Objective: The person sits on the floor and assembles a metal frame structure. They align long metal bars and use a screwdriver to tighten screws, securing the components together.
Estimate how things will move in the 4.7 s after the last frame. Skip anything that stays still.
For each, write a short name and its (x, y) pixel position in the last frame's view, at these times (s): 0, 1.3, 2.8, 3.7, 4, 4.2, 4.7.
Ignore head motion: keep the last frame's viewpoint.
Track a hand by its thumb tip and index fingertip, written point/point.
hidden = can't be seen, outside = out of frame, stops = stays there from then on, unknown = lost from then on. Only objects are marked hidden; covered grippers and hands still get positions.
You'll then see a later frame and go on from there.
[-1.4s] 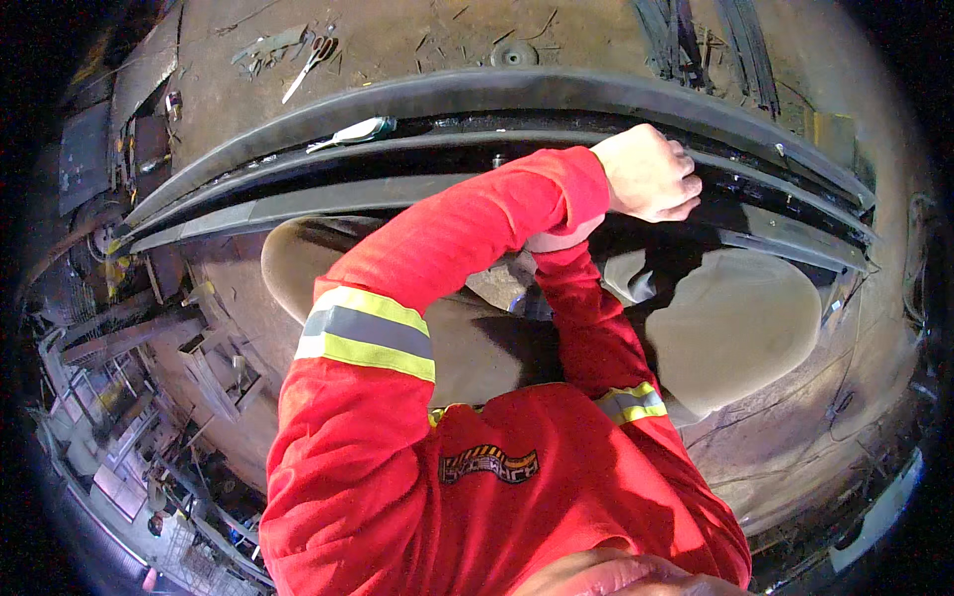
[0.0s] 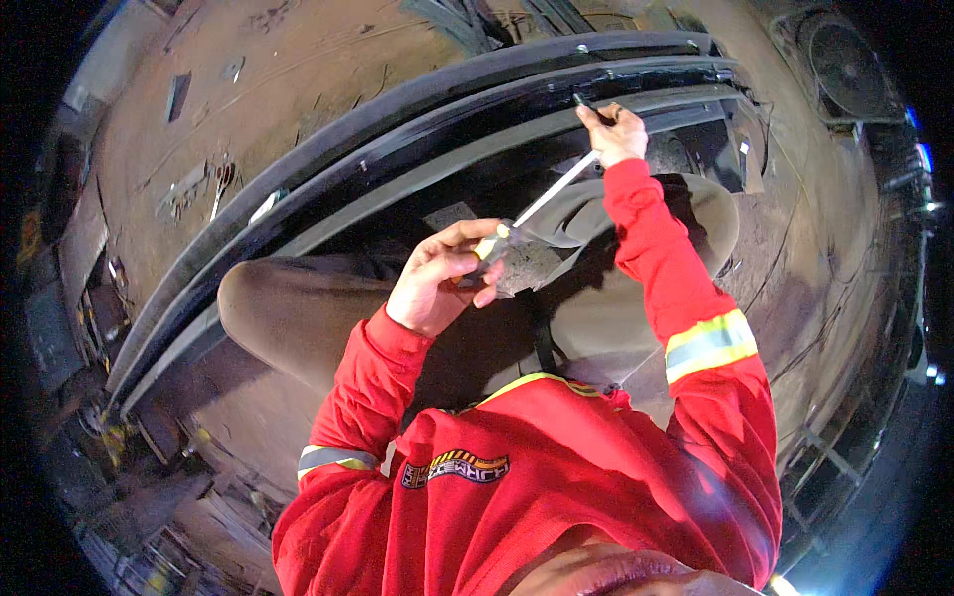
yellow and black screwdriver: (517, 225) (422, 159) stops
small metal socket wrench: (581, 104) hidden (566, 109) (562, 110) (565, 110) (569, 111) (555, 100)
left hand: (471, 257)/(494, 222) (550, 90)/(535, 108) (562, 96)/(538, 109) (553, 99)/(537, 112) (557, 98)/(543, 108) (560, 96)/(543, 109) (521, 121)/(506, 119)
right hand: (574, 109)/(592, 117) (555, 107)/(561, 106) (562, 112)/(565, 108) (556, 115)/(562, 108) (556, 115)/(565, 109) (560, 113)/(569, 104) (549, 103)/(563, 117)

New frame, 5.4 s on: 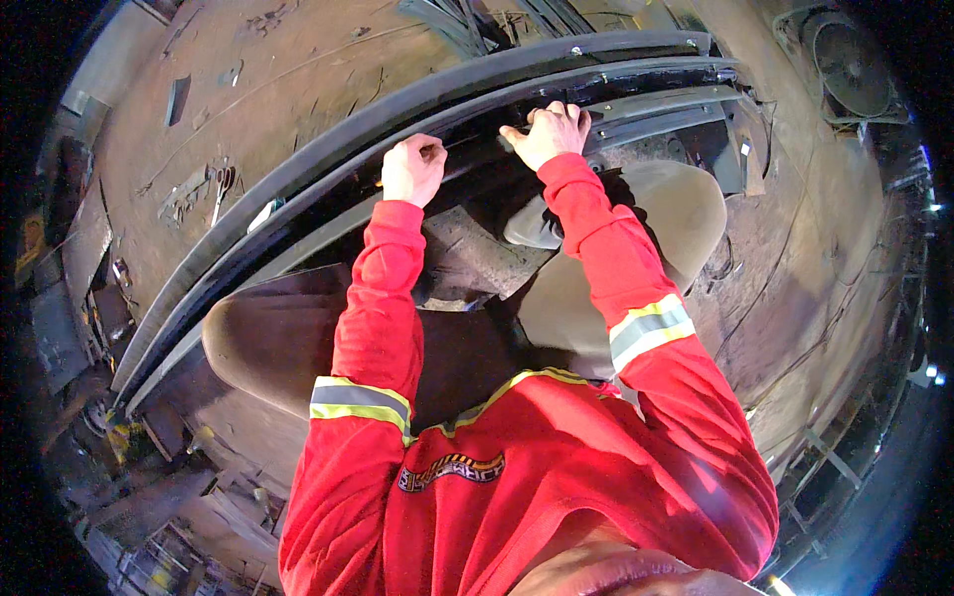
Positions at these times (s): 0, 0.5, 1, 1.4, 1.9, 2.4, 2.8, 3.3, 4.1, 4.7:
yellow and black screwdriver: hidden hidden hidden (429, 156) (430, 154) (441, 152) (489, 132) stops
small metal socket wrench: (507, 140) (554, 100) (560, 102) (559, 101) (558, 100) (560, 112) stops
left hand: (439, 147)/(437, 145) (441, 145)/(439, 143) (450, 146)/(444, 145) (434, 166)/(408, 155) (419, 171)/(401, 165) (423, 163)/(418, 158) (467, 150)/(464, 133) stops
right hand: (511, 130)/(534, 119) (543, 110)/(565, 107) (550, 108)/(572, 106) (549, 104)/(568, 112) (542, 105)/(567, 103) (550, 95)/(554, 104) stops

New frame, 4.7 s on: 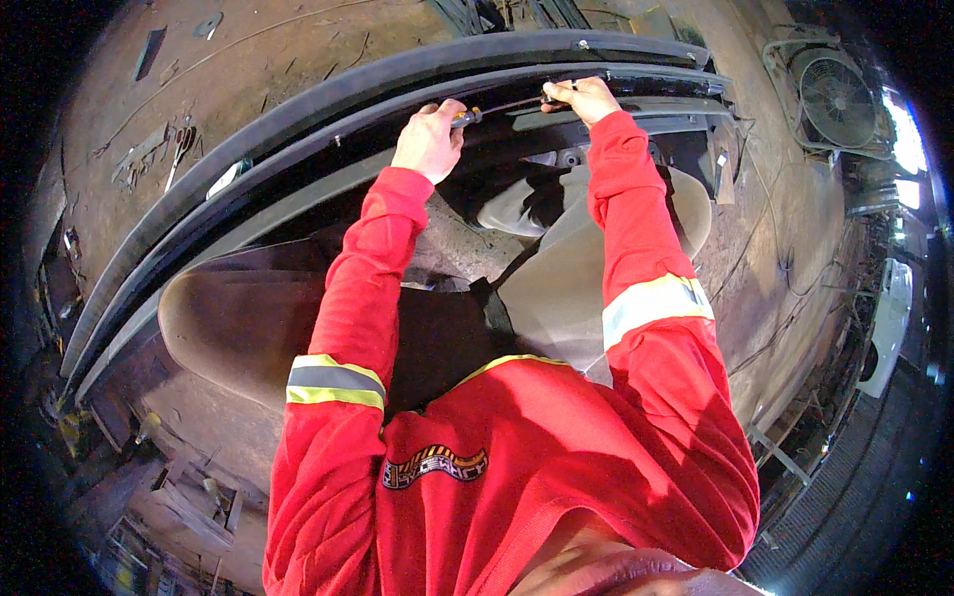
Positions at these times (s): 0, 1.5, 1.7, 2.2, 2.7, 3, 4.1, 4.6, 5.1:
yellow and black screwdriver: (481, 113) (526, 91) (609, 65) (551, 80) (492, 100) (461, 113) (485, 115) (574, 73) (520, 73)
left hand: (456, 129)/(461, 111) (520, 89)/(522, 65) (605, 75)/(622, 51) (612, 92)/(604, 92) (737, 32)/(730, 1) (437, 121)/(452, 92) (465, 133)/(472, 115) (574, 83)/(575, 62) (619, 91)/(611, 82)
right hand: (544, 87)/(545, 94) (531, 108)/(549, 107) (524, 106)/(542, 104) (533, 103)/(563, 87) (530, 104)/(539, 106) (525, 101)/(535, 100) (536, 101)/(544, 103) (524, 103)/(538, 102) (522, 101)/(540, 81)

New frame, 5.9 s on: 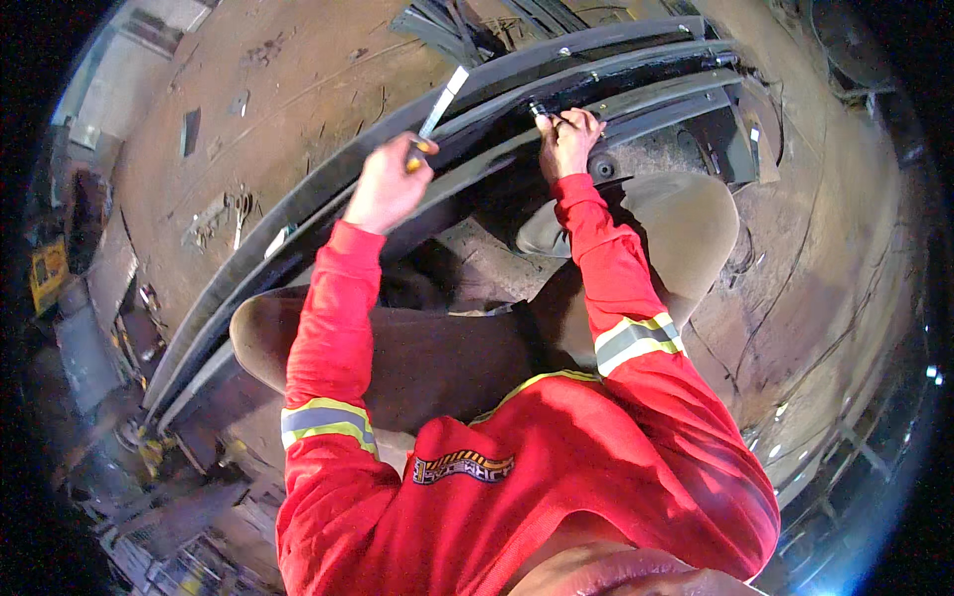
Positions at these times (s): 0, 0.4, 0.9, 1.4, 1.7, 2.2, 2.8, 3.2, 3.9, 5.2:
yellow and black screwdriver: (425, 136) (487, 152) (485, 150) (484, 151) (485, 151) (485, 153) (486, 149) (486, 150) (494, 149) hidden
small metal socket wrench: (538, 112) (552, 110) (543, 111) (543, 112) (543, 112) (546, 113) (548, 112) (551, 112) (556, 116) (551, 130)
left hand: (428, 163)/(428, 143) (478, 164)/(477, 147) (478, 164)/(479, 147) (476, 163)/(478, 148) (476, 163)/(478, 148) (479, 164)/(480, 149) (482, 159)/(482, 148) (484, 163)/(482, 145) (474, 174)/(475, 143) (646, 96)/(639, 88)
right hand: (536, 121)/(546, 122) (550, 119)/(562, 121) (542, 120)/(552, 125) (540, 120)/(550, 125) (540, 121)/(551, 126) (543, 122)/(555, 126) (545, 122)/(555, 126) (548, 123)/(557, 125) (556, 129)/(563, 130) (552, 156)/(566, 143)

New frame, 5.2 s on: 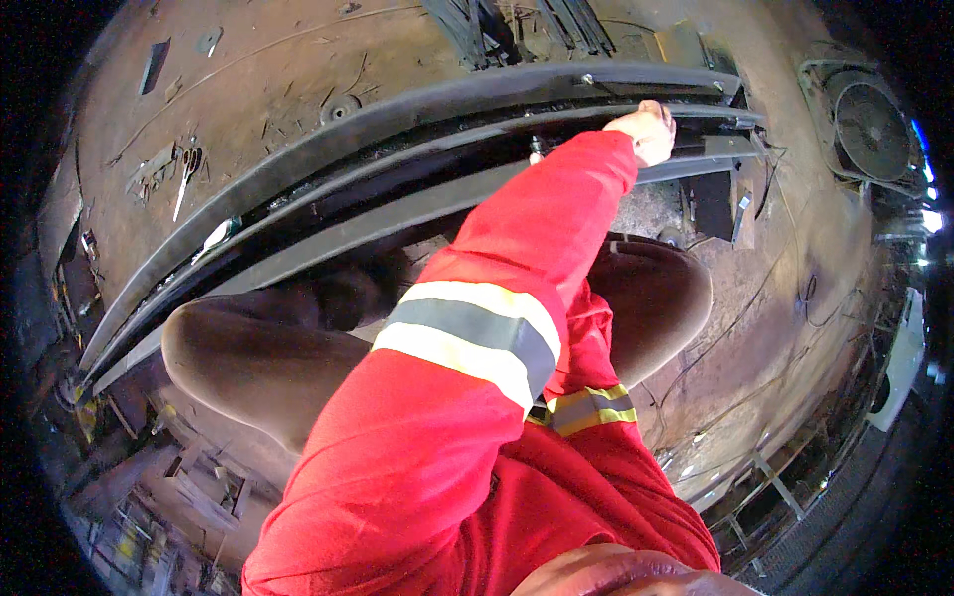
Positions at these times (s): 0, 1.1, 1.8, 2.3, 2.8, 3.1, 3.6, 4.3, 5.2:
yellow and black screwdriver: hidden (452, 142) (463, 173) (463, 174) (666, 113) (651, 96) (600, 47) (461, 174) (455, 175)
small metal socket wrench: (537, 150) (530, 140) (543, 135) (535, 137) stops
left hand: (649, 139)/(645, 129) (438, 171)/(437, 146) (448, 186)/(441, 168) (440, 191)/(445, 161) (657, 119)/(671, 101) (619, 128)/(618, 123) (605, 80)/(611, 55) (457, 185)/(458, 167) (453, 185)/(453, 168)
right hand: (531, 180)/(549, 168) (530, 154)/(537, 157) (542, 146)/(552, 150) (528, 153)/(539, 153) (512, 151)/(527, 146) (502, 159)/(538, 127) (520, 147)/(531, 151) stops

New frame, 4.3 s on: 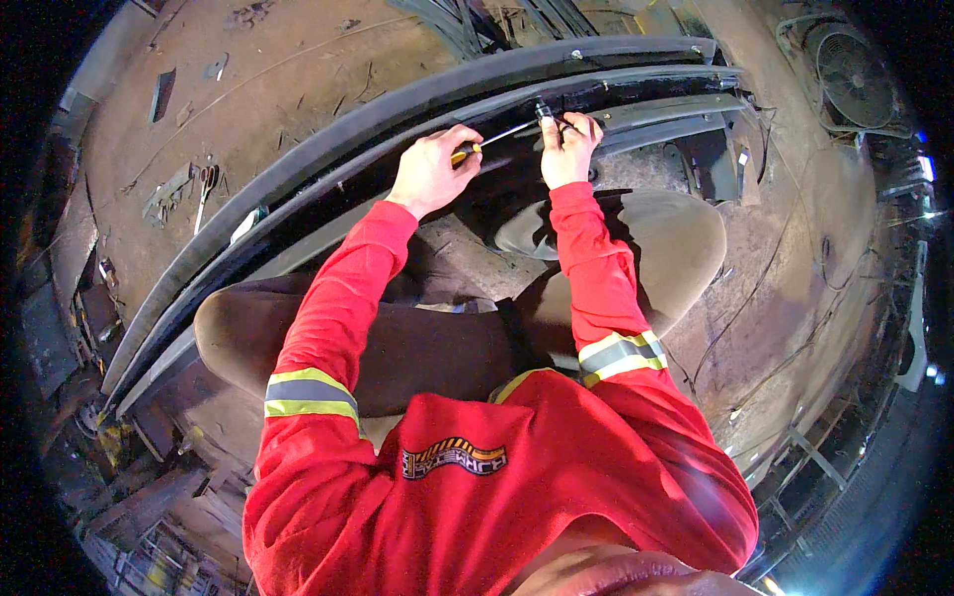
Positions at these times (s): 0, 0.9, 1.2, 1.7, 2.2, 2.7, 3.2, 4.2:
yellow and black screwdriver: (479, 146) (473, 147) (475, 145) (474, 146) (488, 141) (621, 66) (564, 88) (452, 146)
left hand: (476, 156)/(475, 140) (472, 156)/(471, 141) (472, 156)/(471, 140) (472, 155)/(471, 141) (479, 148)/(479, 134) (622, 78)/(632, 54) (602, 92)/(593, 91) (449, 151)/(441, 140)
right hand: (543, 124)/(550, 127) (537, 124)/(547, 130) (538, 122)/(547, 128) (536, 121)/(546, 126) (538, 121)/(554, 124) (515, 120)/(533, 124) (512, 113)/(534, 95) (538, 112)/(550, 120)

